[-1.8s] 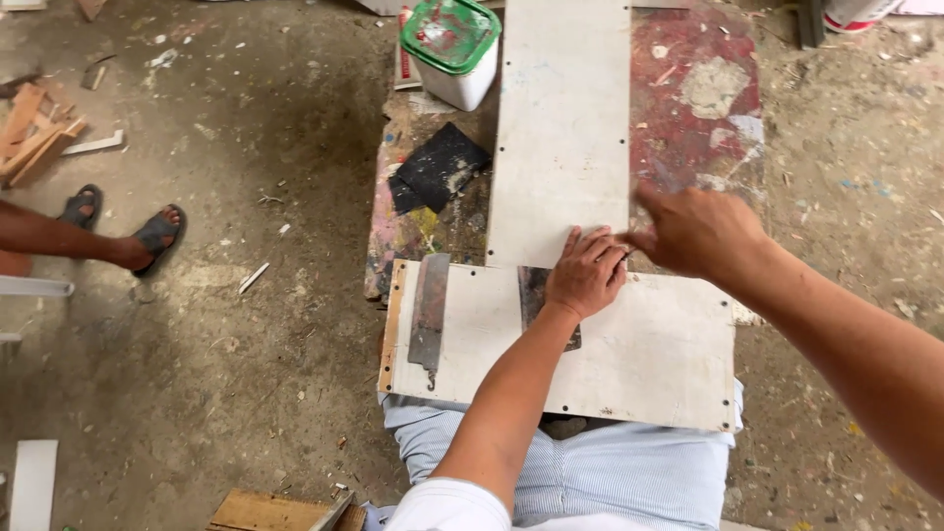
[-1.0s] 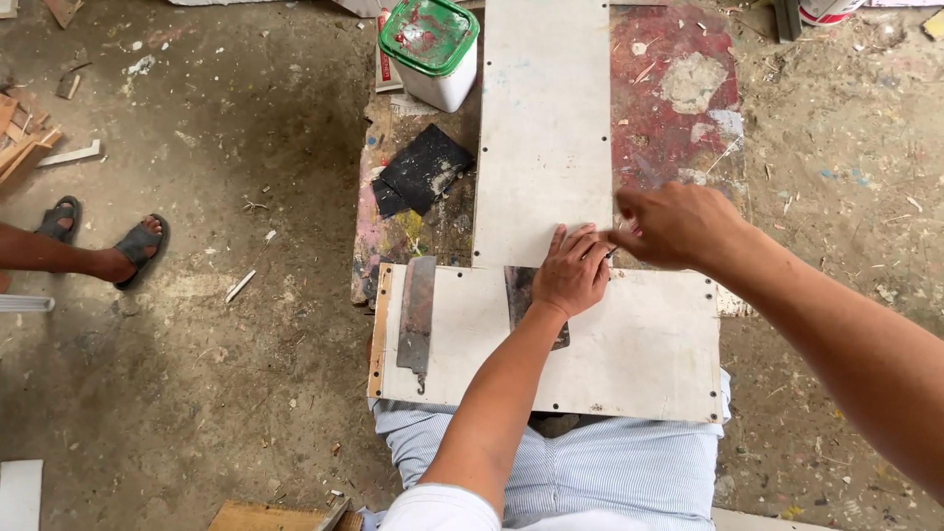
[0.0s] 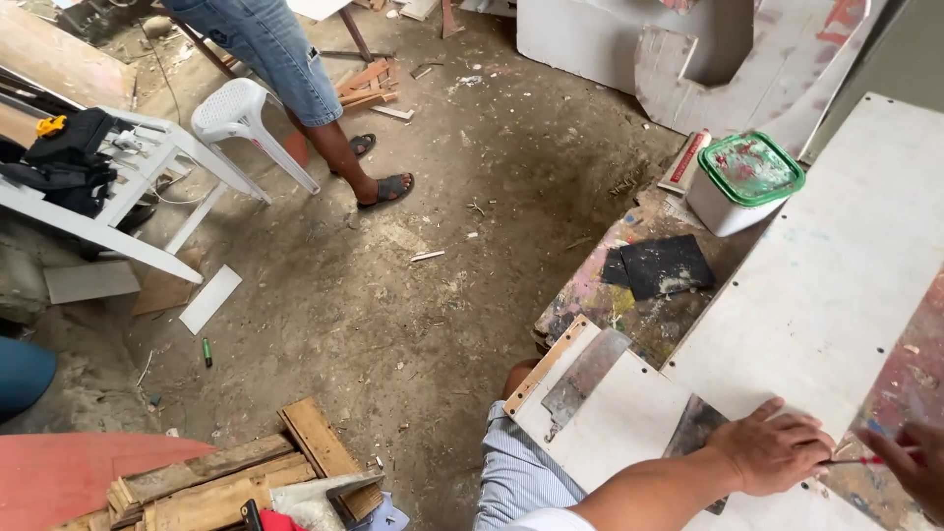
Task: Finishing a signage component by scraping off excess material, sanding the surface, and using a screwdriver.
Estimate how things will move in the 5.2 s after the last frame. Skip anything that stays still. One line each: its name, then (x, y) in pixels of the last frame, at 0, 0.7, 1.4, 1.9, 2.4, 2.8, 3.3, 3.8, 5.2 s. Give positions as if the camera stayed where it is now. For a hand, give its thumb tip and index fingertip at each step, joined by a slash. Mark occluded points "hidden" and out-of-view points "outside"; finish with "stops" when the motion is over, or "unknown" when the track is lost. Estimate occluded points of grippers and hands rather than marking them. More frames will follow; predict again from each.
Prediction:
red-handled screwdriver: (870, 460) (875, 449) (878, 440) (918, 436) (938, 450) (943, 451) outside (942, 448) outside
left hand: (821, 469)/(827, 456) (821, 470)/(824, 454) (823, 473)/(822, 458) (814, 470)/(812, 458) (812, 472)/(817, 457) (807, 467)/(814, 457) stops
right hand: (858, 436)/(886, 463) (849, 445)/(863, 429) (862, 450)/(863, 424) (870, 426)/(909, 408) (893, 435)/(930, 415) (919, 441)/(943, 423) (932, 448)/outside (921, 447)/outside (912, 446)/outside

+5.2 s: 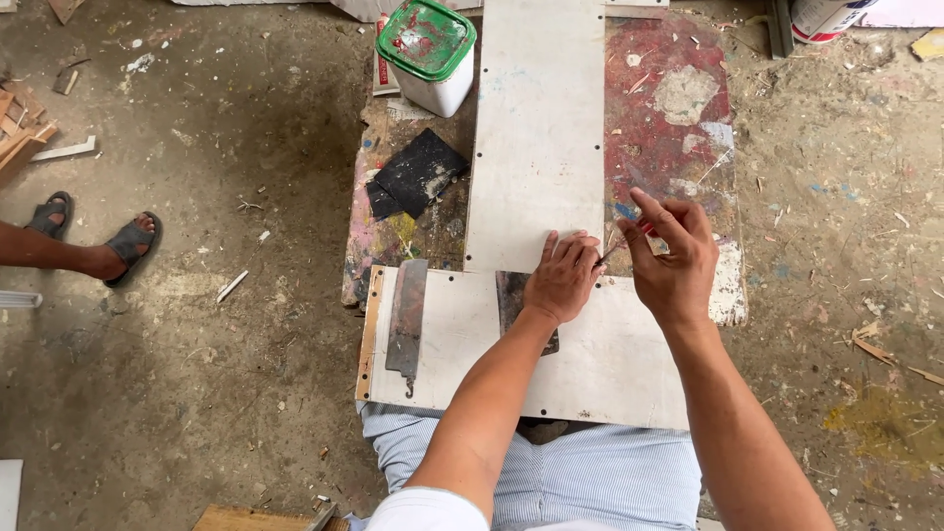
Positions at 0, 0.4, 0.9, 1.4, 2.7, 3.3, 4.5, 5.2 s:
red-handled screwdriver: (634, 236) (625, 225) (652, 221) (657, 230) (632, 218) stops
wide rectangular metal scraper: (521, 310) (521, 310) (521, 310) (521, 310) (529, 322) (539, 322) (545, 330) (618, 339)
small black screw: hidden (599, 264) (596, 256) hidden hidden hidden hidden (490, 263)
left hand: (603, 268)/(594, 260) (595, 271)/(600, 258) (598, 262)/(597, 254) (599, 268)/(599, 262) (512, 238)/(505, 209) (538, 271)/(535, 242) (521, 306)/(518, 288) (585, 264)/(580, 230)
right hand: (626, 222)/(636, 189) (628, 219)/(632, 184) (660, 214)/(672, 187) (665, 245)/(686, 254) (514, 351)/(522, 306) (537, 356)/(544, 313) (551, 373)/(555, 331) (592, 354)/(648, 290)

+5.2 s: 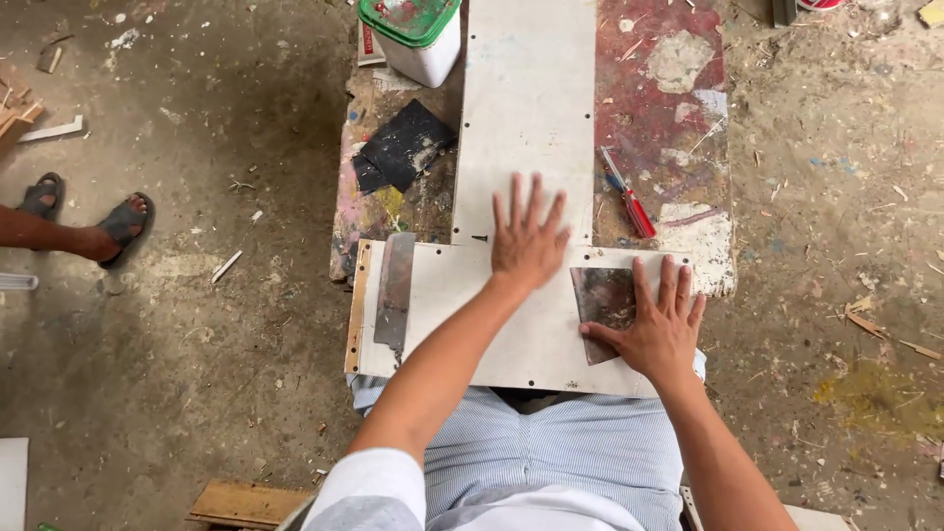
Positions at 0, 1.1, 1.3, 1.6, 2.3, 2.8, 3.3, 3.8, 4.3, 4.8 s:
wide rectangular metal scraper: (606, 311) (633, 217) (638, 217) (643, 207) (652, 256) (653, 226) (636, 269) (696, 262) (652, 243) (645, 239)
left hand: (573, 236)/(569, 202) (560, 233)/(555, 199) (559, 233)/(555, 198) (559, 233)/(555, 199) (561, 233)/(555, 199) (560, 233)/(554, 201) (558, 232)/(551, 200) (570, 256)/(586, 227) (555, 248)/(555, 236) (549, 239)/(548, 216)
right hand: (579, 325)/(636, 261) (606, 223)/(619, 199) (596, 226)/(604, 200) (597, 226)/(591, 206) (597, 230)/(606, 219) (603, 231)/(604, 218) (594, 235)/(608, 228) (708, 251)/(687, 250) (625, 245)/(628, 257) (608, 245)/(605, 255)

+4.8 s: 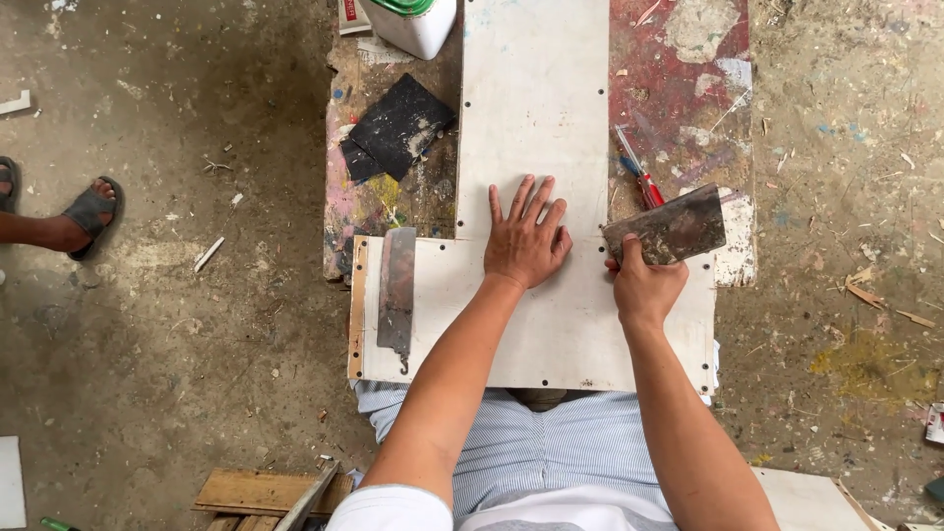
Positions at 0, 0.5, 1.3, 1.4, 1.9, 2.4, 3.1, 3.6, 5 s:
wide rectangular metal scraper: (667, 229) (661, 206) (673, 198) (674, 207) (665, 209) (653, 185) (652, 170) (649, 260) (643, 274)
left hand: (563, 230)/(562, 204) (562, 231)/(562, 204) (564, 230)/(561, 206) (564, 230)/(561, 206) (563, 229)/(560, 206) (564, 230)/(562, 204) (573, 240)/(581, 210) (576, 248)/(574, 235) (609, 261)/(610, 283)
right hand: (629, 237)/(626, 247) (631, 225)/(634, 236) (629, 221)/(633, 234) (626, 224)/(628, 238) (622, 225)/(618, 241) (622, 216)/(625, 227) (651, 200)/(665, 215) (646, 273)/(653, 197) (611, 226)/(615, 224)

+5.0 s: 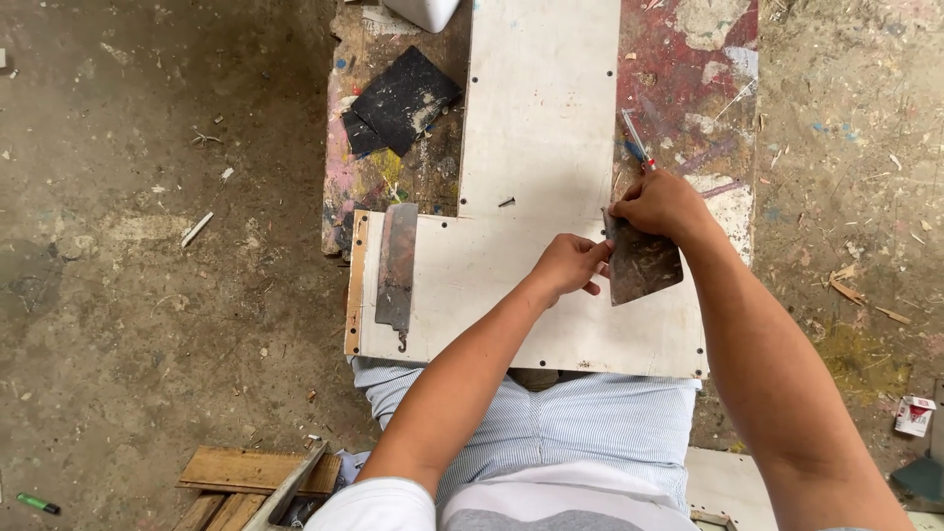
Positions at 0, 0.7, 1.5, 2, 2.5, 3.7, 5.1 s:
wide rectangular metal scraper: (643, 257) (647, 256) (617, 257) (629, 261) (614, 260) (620, 263) (607, 262)
left hand: (611, 242)/(610, 265) (619, 251)/(617, 263) (593, 247)/(590, 255) (599, 253)/(600, 260) (590, 250)/(590, 259) (593, 252)/(593, 259) (588, 247)/(584, 255)

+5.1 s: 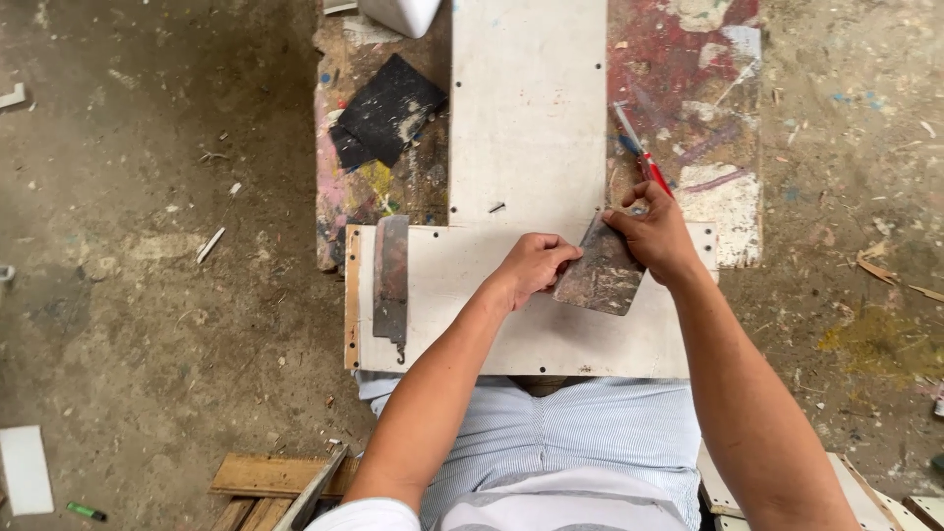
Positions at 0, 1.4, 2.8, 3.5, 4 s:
wide rectangular metal scraper: (603, 267) (549, 244) (548, 212) (538, 191) (569, 161)
left hand: (582, 253)/(578, 261) (582, 234)/(536, 231) (537, 187)/(526, 184) (556, 221)/(551, 233) (561, 196)/(550, 204)
right hand: (606, 214)/(625, 201) (583, 213)/(593, 217) (584, 213)/(598, 222) (633, 216)/(647, 221) (644, 222)/(655, 224)

